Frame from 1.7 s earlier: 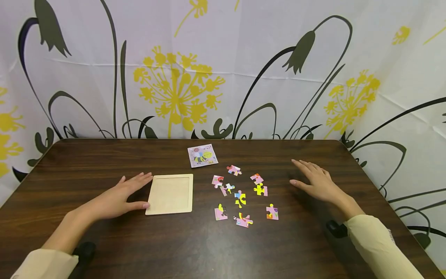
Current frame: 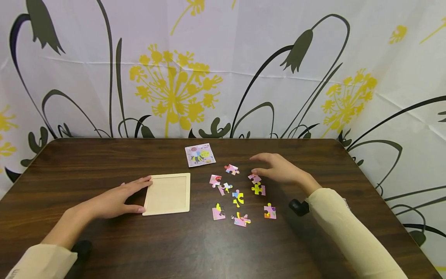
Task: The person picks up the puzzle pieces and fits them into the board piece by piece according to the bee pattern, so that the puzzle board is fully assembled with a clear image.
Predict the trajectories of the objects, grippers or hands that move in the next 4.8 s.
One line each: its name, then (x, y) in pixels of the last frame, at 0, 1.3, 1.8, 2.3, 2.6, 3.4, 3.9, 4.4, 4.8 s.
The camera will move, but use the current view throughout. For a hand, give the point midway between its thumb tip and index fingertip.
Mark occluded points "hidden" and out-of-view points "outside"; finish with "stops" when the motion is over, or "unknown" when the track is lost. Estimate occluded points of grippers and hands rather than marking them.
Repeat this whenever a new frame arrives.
pink corner puzzle piece with red swirl: (215, 180) (215, 180) (215, 180) (215, 180) (215, 179) (215, 179) (214, 178) (213, 177) (203, 174)
right hand: (242, 165) (210, 178) (208, 179) (209, 180) (209, 180) (208, 179) (208, 178) (208, 173) (199, 169)

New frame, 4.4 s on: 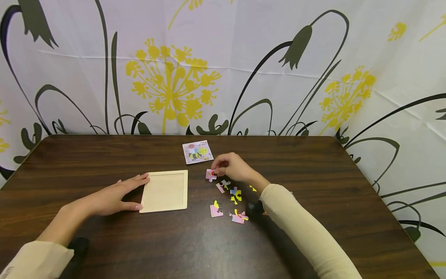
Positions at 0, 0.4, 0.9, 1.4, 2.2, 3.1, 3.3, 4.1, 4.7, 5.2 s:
pink corner puzzle piece with red swirl: (211, 174) (201, 171) (178, 176) (168, 179) (160, 181) (155, 179) stops
right hand: (206, 170) (197, 166) (174, 170) (164, 172) (155, 175) (154, 174) (156, 176) (147, 188) (149, 184) (177, 169)

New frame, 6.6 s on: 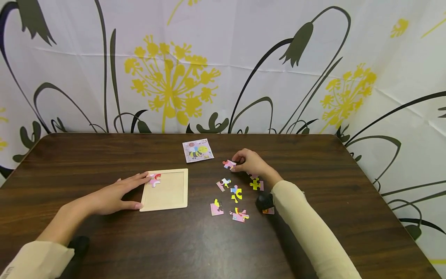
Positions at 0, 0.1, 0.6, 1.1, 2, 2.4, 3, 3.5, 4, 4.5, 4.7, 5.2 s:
pink edge puzzle piece with red tab and blue patch: (229, 164) (229, 164) (229, 165) (230, 165) (229, 165) (229, 165) (229, 166) (227, 165) (214, 163) (191, 166) (182, 169) (170, 175)
right hand: (224, 165) (224, 166) (223, 166) (224, 166) (224, 166) (224, 167) (224, 166) (223, 162) (210, 159) (188, 161) (180, 165) (167, 170)

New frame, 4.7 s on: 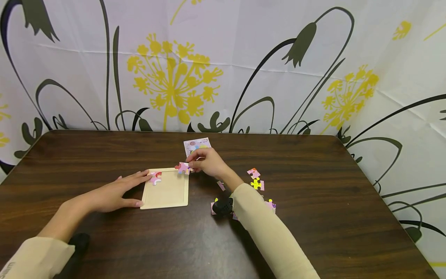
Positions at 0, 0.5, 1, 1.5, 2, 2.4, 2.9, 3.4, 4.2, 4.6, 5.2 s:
pink edge puzzle piece with red tab and blue patch: (183, 167) (171, 173) (166, 175) stops
right hand: (181, 163) (168, 169) (164, 170) (164, 172) (166, 171) (165, 174) (164, 176) (164, 176) (164, 176) (164, 176) (167, 173)

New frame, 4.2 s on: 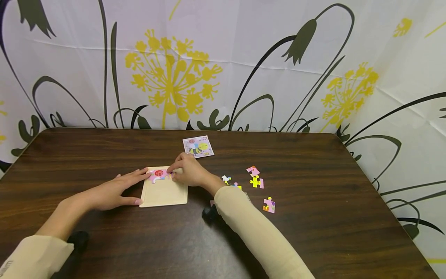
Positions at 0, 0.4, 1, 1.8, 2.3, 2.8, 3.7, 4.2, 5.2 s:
right hand: (163, 174) (163, 174) (166, 171) (198, 162) (230, 161) (246, 168) stops

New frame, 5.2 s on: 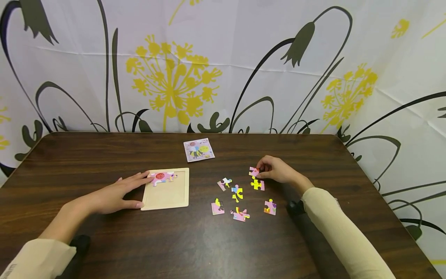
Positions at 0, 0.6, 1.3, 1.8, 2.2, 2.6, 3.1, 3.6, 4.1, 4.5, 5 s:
pink corner puzzle piece with yellow tab: (254, 172) (255, 171) (253, 167) (244, 165) (232, 165) (222, 166) (199, 170) (186, 175) (180, 176) stops
right hand: (248, 173) (249, 172) (248, 169) (239, 166) (228, 166) (217, 168) (196, 171) (183, 175) (177, 176) stops

